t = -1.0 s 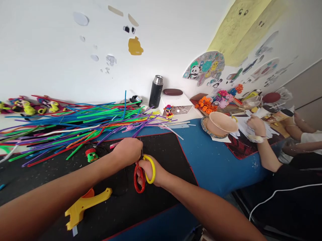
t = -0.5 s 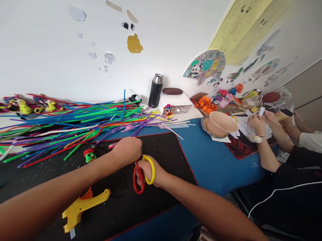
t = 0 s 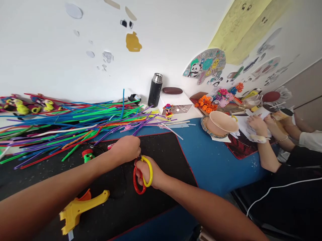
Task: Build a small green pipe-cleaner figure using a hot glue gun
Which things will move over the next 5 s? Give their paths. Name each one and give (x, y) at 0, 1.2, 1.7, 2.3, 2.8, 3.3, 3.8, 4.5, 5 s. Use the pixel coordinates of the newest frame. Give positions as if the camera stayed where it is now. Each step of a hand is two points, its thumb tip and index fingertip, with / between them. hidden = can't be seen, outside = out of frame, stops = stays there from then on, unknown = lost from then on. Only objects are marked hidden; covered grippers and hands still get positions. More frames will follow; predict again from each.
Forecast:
red and yellow scissors: (142, 170) (148, 171) (160, 159) (160, 156) (162, 152) (160, 156) stops
thin black cord: (124, 181) (116, 157) (109, 157) (125, 170) (123, 169) (120, 168) (117, 171) (112, 162) (115, 160)
left hand: (136, 148)/(134, 153) (100, 130)/(103, 131) (89, 112)/(93, 116) (135, 140)/(135, 141) (142, 143)/(140, 147) (122, 144)/(121, 146) (112, 153)/(112, 155) (102, 138)/(104, 143) (107, 134)/(111, 136)
right hand: (134, 166)/(135, 166) (137, 162)/(138, 165) (151, 154)/(153, 157) (153, 153)/(153, 155) (156, 151)/(163, 150) (161, 158)/(162, 151) (122, 155)/(123, 151) (119, 139)/(124, 147) (120, 133)/(124, 139)

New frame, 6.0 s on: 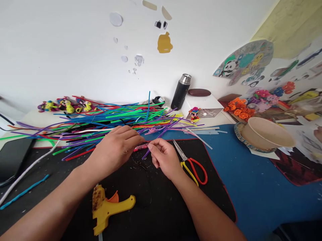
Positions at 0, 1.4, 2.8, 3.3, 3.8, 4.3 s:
left hand: (139, 142)/(145, 144) (144, 144)/(145, 146) (142, 144)/(141, 147) (142, 144)/(144, 143) (144, 147)/(145, 149) (145, 146)/(144, 150)
right hand: (148, 143)/(150, 149) (155, 138)/(154, 141) (149, 144)/(149, 150) stops

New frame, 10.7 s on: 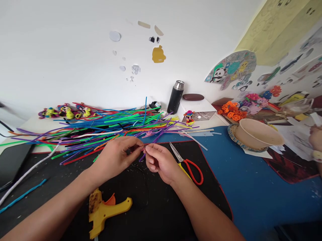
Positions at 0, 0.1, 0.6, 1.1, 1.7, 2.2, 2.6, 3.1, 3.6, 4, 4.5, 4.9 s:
left hand: (142, 147)/(143, 151) (142, 147)/(143, 151) (142, 148)/(141, 153) (139, 147)/(139, 151) (141, 147)/(142, 151) (140, 149)/(140, 152) (140, 147)/(140, 150) (139, 148)/(135, 154) (128, 138)/(124, 142) (132, 140)/(126, 144) (133, 142)/(128, 147) (135, 144)/(130, 149)

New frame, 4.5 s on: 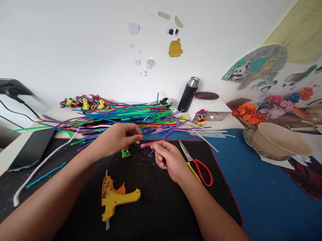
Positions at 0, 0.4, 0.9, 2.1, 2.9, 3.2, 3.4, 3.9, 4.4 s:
left hand: (145, 136)/(140, 140) (147, 139)/(141, 143) (153, 145)/(146, 149) (152, 146)/(147, 150) (156, 143)/(152, 150) (155, 141)/(150, 148) (156, 144)/(150, 149) stops

